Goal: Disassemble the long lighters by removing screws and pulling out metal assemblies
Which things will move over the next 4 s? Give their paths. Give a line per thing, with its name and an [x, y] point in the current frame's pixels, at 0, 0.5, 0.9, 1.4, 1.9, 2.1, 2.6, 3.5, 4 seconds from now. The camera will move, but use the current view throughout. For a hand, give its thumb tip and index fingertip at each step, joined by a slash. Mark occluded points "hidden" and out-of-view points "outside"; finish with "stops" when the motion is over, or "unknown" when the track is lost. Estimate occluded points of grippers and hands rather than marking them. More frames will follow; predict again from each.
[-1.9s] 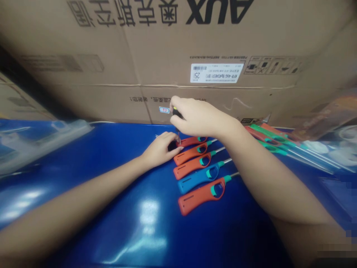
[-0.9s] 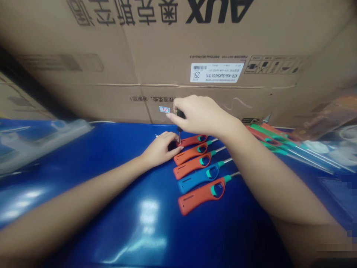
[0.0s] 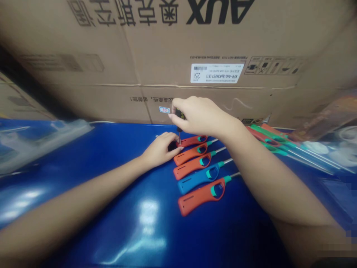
black and yellow screwdriver: [178, 116] [177, 116] [178, 116] [174, 117] [189, 120] [191, 134] stops
red-orange long lighter: [192, 141] [192, 141] [192, 141] [192, 141] [194, 141] [186, 144] stops
left hand: [182, 148]/[179, 146] [182, 148]/[179, 145] [182, 147]/[180, 145] [182, 148]/[179, 145] [183, 146]/[180, 145] [180, 143]/[179, 144] [184, 142]/[178, 145] [186, 141]/[175, 145] [182, 143]/[177, 143]
right hand: [174, 116]/[176, 114] [174, 117]/[174, 111] [174, 120]/[175, 113] [171, 122]/[172, 116] [185, 124]/[186, 125] [185, 149]/[191, 143] [190, 152]/[191, 142] stops

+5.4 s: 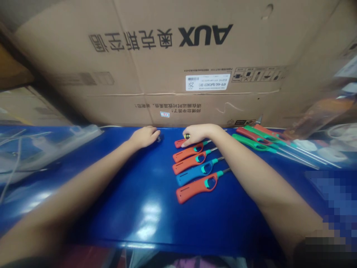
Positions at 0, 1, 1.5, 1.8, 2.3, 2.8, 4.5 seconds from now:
black and yellow screwdriver: [187, 136] [242, 144] [254, 154] [262, 160] stops
orange long lighter: [197, 188] [196, 166] [197, 165] [196, 172] [175, 159] [189, 198] [189, 198]
blue long lighter: [194, 173] [201, 157] [202, 155] [202, 155] [202, 155] [196, 155] [189, 186]
orange long lighter: [190, 162] [172, 147] [184, 145] stops
orange long lighter: [189, 153] [182, 141] [185, 138] stops
red-orange long lighter: [183, 143] [187, 131] stops
left hand: [159, 131]/[155, 137] [203, 174]/[198, 145] [199, 176]/[201, 159] [199, 178]/[197, 168] [180, 165]/[175, 168] [191, 168]/[190, 163] [188, 202]/[190, 202]
right hand: [183, 148]/[186, 141] [240, 147]/[240, 141] [238, 151]/[237, 141] [200, 175]/[203, 168] [209, 167]/[215, 168] [209, 154]/[211, 150] [195, 191]/[204, 186]

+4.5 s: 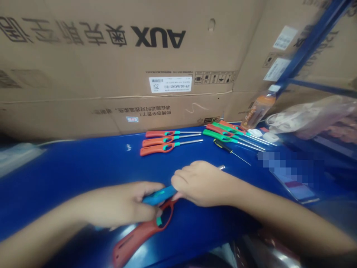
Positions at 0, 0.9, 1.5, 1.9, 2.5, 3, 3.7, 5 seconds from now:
blue long lighter: [160, 196] [150, 231] [157, 247] outside [163, 192] [170, 188] [160, 172] [160, 172]
orange long lighter: [157, 150] [157, 150] [157, 150] [157, 150] [157, 150] [157, 150] [165, 196] [144, 160]
orange long lighter: [158, 141] [158, 141] [158, 141] [158, 141] [158, 141] [158, 141] [158, 141] [162, 199]
left hand: [163, 213]/[168, 211] [134, 265]/[139, 252] outside outside [173, 218]/[161, 205] [163, 230]/[165, 184] [162, 201]/[166, 189] [166, 211]/[162, 207]
right hand: [171, 197]/[181, 189] [171, 236]/[183, 216] [172, 238]/[186, 222] [214, 233]/[224, 227] [188, 182]/[194, 180] [183, 155]/[184, 151] [179, 189]/[183, 186] [173, 199]/[179, 200]

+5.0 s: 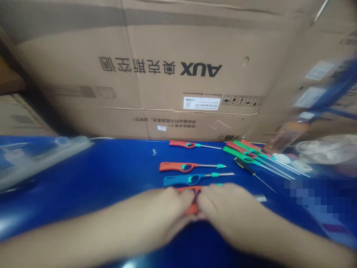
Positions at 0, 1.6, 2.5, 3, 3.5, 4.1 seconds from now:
orange long lighter: [186, 190] [186, 190] [186, 190] [190, 178] [189, 187] [193, 191]
blue long lighter: [182, 180] [182, 180] [182, 180] [193, 166] [189, 170] [189, 170]
orange long lighter: [178, 167] [178, 167] [187, 168] [190, 160] [185, 162] [185, 162]
orange long lighter: [191, 205] [180, 155] [189, 157] [186, 153] [182, 154] [182, 154]
red-orange long lighter: [183, 144] [168, 215] [190, 148] [182, 147] stops
left hand: [198, 215]/[191, 212] [170, 219]/[169, 218] [192, 163]/[188, 146] [193, 186]/[191, 158] [182, 183]/[186, 182] [188, 191]/[190, 188]
right hand: [202, 207]/[205, 210] [221, 202]/[222, 201] [199, 187]/[195, 165] [203, 174]/[199, 159] [196, 190]/[197, 181] [198, 197]/[198, 182]

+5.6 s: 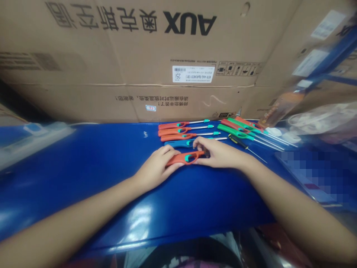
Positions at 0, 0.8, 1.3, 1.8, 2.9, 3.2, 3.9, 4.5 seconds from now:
orange long lighter: [181, 159] [174, 153] [175, 154] [177, 153] [175, 155] [175, 156] stops
metal lighter tube assembly with wires: hidden [190, 150] [194, 149] [199, 141] [194, 163] [194, 164] [195, 165] [196, 167]
left hand: [184, 164]/[183, 157] [172, 151]/[174, 144] [184, 164]/[170, 153] [181, 158]/[178, 155] [178, 160]/[175, 155] [179, 163]/[174, 159] [180, 172]/[176, 158] [180, 170]/[175, 159]
right hand: [194, 162]/[194, 152] [196, 153]/[194, 157] [195, 151]/[197, 154] [200, 144]/[199, 146] [192, 162]/[187, 159] [190, 163]/[188, 160] [189, 169]/[190, 163] [188, 167]/[190, 162]

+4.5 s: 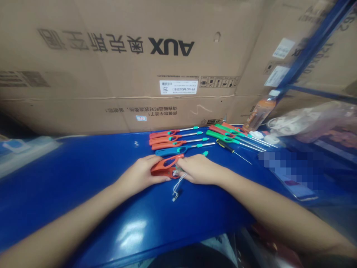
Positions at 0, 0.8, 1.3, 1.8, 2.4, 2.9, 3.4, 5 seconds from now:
orange long lighter: [166, 167] [165, 168] [166, 166] [166, 167] [167, 168] [170, 170] [168, 171] [110, 140]
blue long lighter: [169, 151] [169, 151] [169, 151] [169, 151] [169, 151] [169, 151] [169, 151] [166, 173]
metal lighter tube assembly with wires: [184, 173] [229, 124] [234, 128] [239, 124] [230, 121] [233, 126] stops
left hand: [170, 177]/[166, 167] [162, 173]/[162, 168] [164, 172]/[163, 165] [164, 172]/[163, 166] [164, 173]/[165, 165] [168, 174]/[172, 164] [167, 176]/[167, 168] [109, 144]/[105, 139]
right hand: [178, 174]/[180, 169] [230, 127]/[229, 126] [237, 133]/[235, 131] [237, 127]/[239, 125] [228, 125]/[227, 122] [180, 177]/[179, 168] [178, 177]/[179, 168] [178, 178]/[175, 168]

